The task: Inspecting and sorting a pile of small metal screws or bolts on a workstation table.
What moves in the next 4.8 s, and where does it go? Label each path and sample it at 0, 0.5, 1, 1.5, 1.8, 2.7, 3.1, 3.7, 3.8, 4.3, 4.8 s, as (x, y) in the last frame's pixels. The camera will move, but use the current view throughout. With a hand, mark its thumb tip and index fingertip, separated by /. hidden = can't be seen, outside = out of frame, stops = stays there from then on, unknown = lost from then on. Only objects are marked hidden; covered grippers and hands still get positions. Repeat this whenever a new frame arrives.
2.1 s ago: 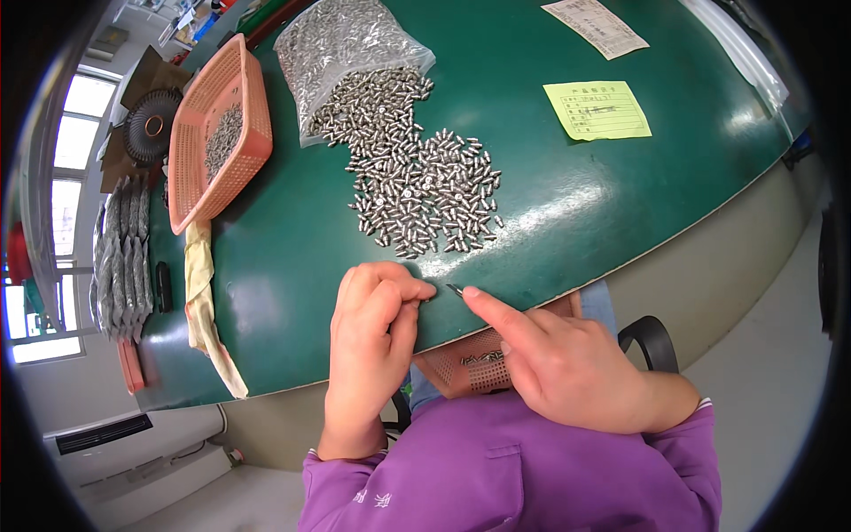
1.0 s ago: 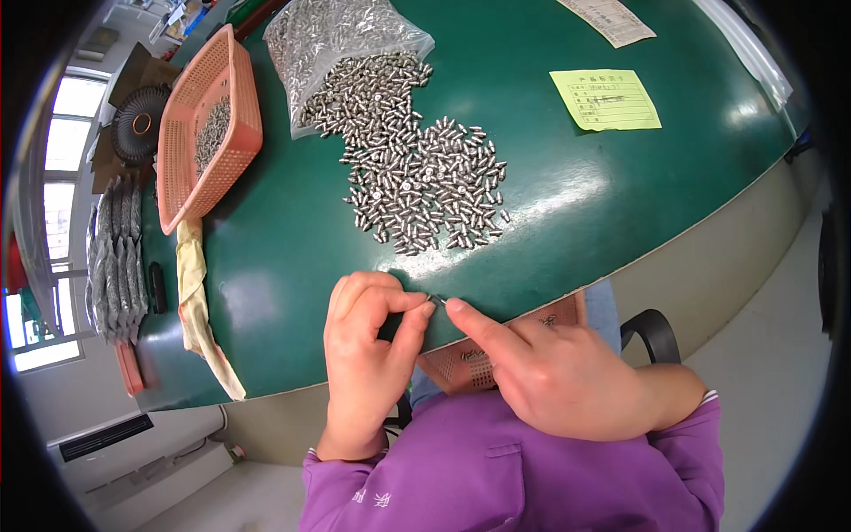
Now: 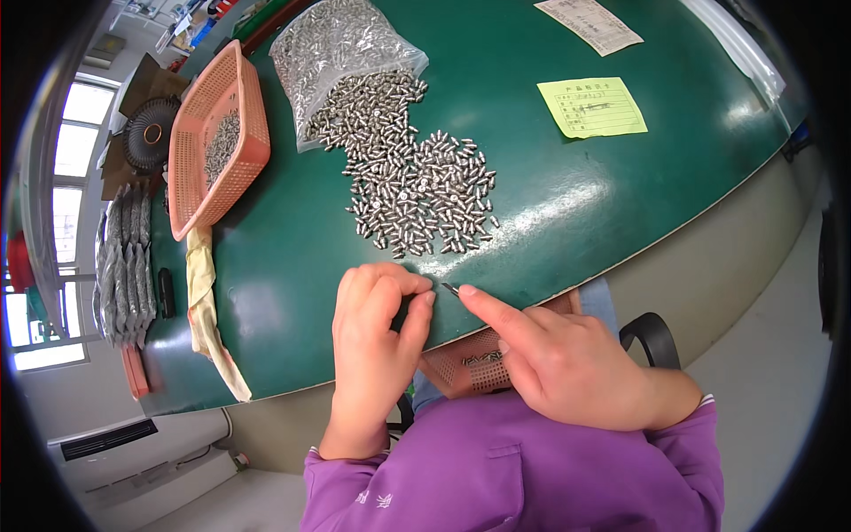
small silver metal part: (432, 290) (431, 292) (433, 292) (442, 308) hidden hidden hidden hidden hidden hidden hidden
small silver metal part: hidden hidden hidden hidden (403, 258) (431, 294) (433, 294) (432, 291) (432, 289) hidden hidden
small silver metal part: hidden hidden hidden hidden hidden hidden hidden hidden hidden (414, 253) (436, 291)
left hand: (418, 295)/(417, 287) (419, 300)/(414, 296) (422, 302)/(415, 300) (431, 316)/(426, 313) (401, 270)/(388, 265) (421, 303)/(416, 296) (422, 304)/(417, 298) (422, 300)/(415, 298) (423, 302)/(416, 298) (408, 264)/(403, 259) (427, 297)/(419, 299)
right hand: (509, 351)/(472, 289) (502, 358)/(462, 293) (496, 359)/(460, 297) (504, 354)/(461, 295) (512, 350)/(472, 289) (513, 355)/(465, 303) (501, 358)/(461, 297) (492, 359)/(458, 295) (491, 354)/(458, 293) (513, 348)/(478, 287) (503, 357)/(466, 293)

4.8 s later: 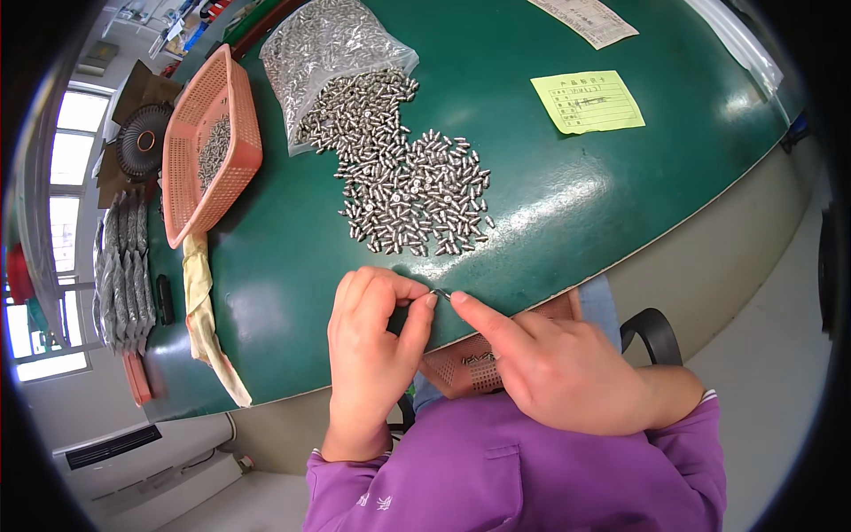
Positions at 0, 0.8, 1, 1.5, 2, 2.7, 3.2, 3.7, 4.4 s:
yellow utility knife: (447, 294) (455, 289) (461, 283) (452, 295) (446, 295) (469, 292) (468, 293) (454, 297) (450, 301)
small silver metal part: (433, 293) (456, 331) hidden hidden hidden hidden hidden hidden hidden
small silver metal part: hidden hidden (419, 249) (436, 297) (435, 293) hidden hidden hidden hidden
left hand: (424, 299)/(415, 301) (439, 324)/(428, 312) (418, 278)/(404, 263) (420, 303)/(419, 295) (419, 301)/(416, 294) (433, 305)/(427, 289) (427, 294)/(422, 288) (426, 305)/(422, 298) (430, 304)/(421, 304)
right hand: (503, 358)/(463, 295) (505, 352)/(475, 286) (522, 344)/(480, 285) (514, 356)/(471, 297) (504, 361)/(466, 293) (526, 349)/(484, 293) (529, 349)/(483, 293) (518, 356)/(474, 304) (512, 364)/(469, 310)

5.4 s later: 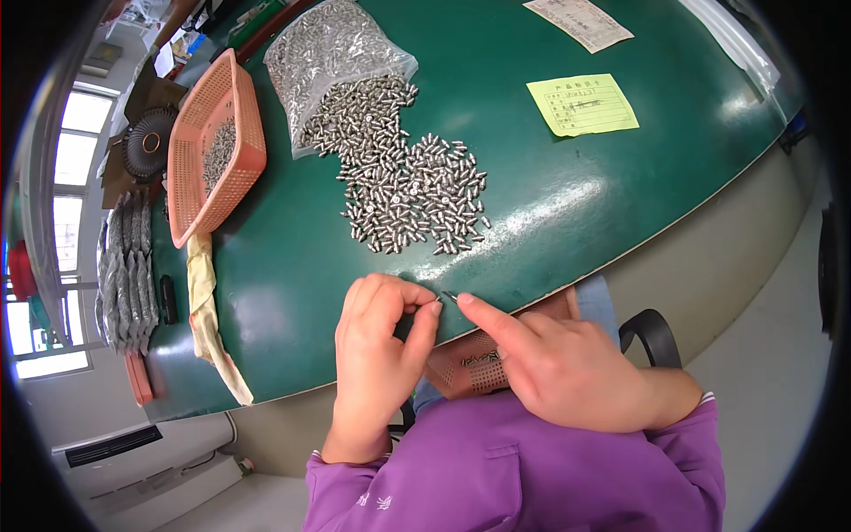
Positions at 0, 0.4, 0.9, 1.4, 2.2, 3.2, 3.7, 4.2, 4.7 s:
yellow utility knife: (453, 297) (450, 303) (452, 299) (462, 295) (446, 300) (448, 295) (493, 296) (480, 287) (460, 286)
small silver metal part: (439, 299) (441, 300) (454, 323) hidden hidden hidden hidden hidden hidden
small silver metal part: hidden hidden hidden (402, 251) (436, 297) (438, 295) (452, 338) hidden hidden
left hand: (430, 306)/(421, 304) (431, 306)/(422, 307) (446, 329)/(440, 319) (396, 260)/(389, 255) (427, 305)/(419, 302) (428, 304)/(420, 301) (438, 337)/(436, 325) (424, 270)/(420, 265) (408, 282)/(407, 273)
right hand: (516, 354)/(470, 302) (516, 361)/(472, 311) (515, 355)/(469, 301) (520, 344)/(476, 294) (504, 362)/(464, 295) (505, 363)/(467, 293) (517, 336)/(492, 275) (525, 334)/(489, 281) (516, 343)/(477, 287)

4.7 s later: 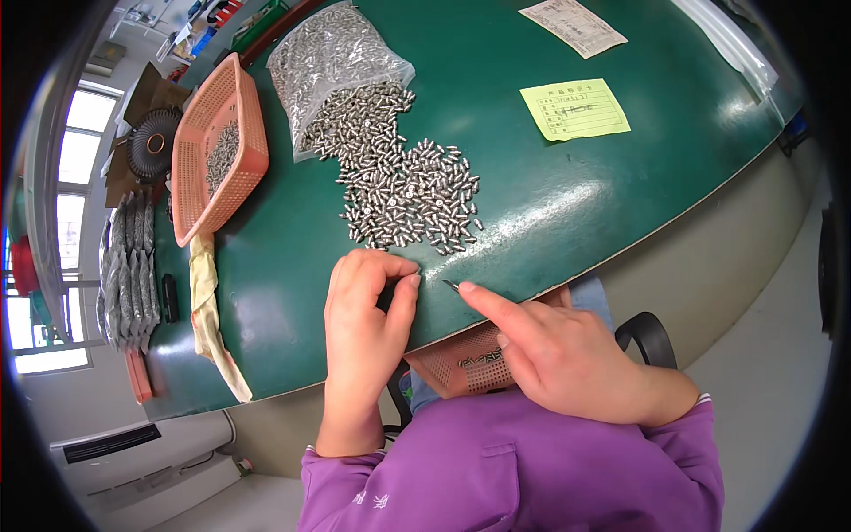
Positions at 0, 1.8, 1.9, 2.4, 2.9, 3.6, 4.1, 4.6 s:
yellow utility knife: (455, 286) (443, 296) (441, 296) (486, 302) (478, 311) (442, 308) stops
small silver metal part: (419, 271) (433, 292) (433, 294) hidden hidden hidden hidden hidden
small silver metal part: hidden hidden hidden hidden (396, 278) (430, 303) (439, 322) hidden
small silver metal part: hidden hidden hidden hidden (377, 253) (377, 253) (377, 253) (386, 268)
left hand: (405, 282)/(403, 273) (421, 301)/(415, 298) (421, 302)/(415, 298) (408, 304)/(406, 291) (392, 287)/(382, 284) (420, 311)/(411, 307) (429, 330)/(422, 318) (379, 278)/(373, 274)
right hand: (510, 343)/(471, 287) (498, 360)/(457, 295) (500, 359)/(457, 303) (506, 343)/(483, 275) (508, 347)/(481, 285) (502, 357)/(461, 309) (499, 354)/(460, 299) (503, 350)/(461, 301)

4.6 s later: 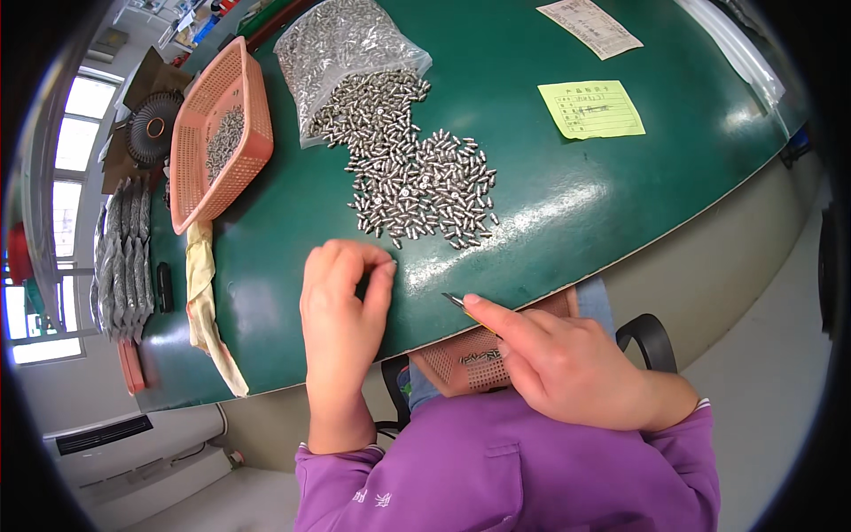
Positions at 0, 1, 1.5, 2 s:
small silver metal part: (394, 261) (433, 296) hidden hidden
small silver metal part: (396, 243) (396, 243) (397, 246) (437, 288)
left hand: (385, 271)/(380, 267) (425, 306)/(415, 306) (384, 253)/(385, 243) (422, 297)/(417, 294)

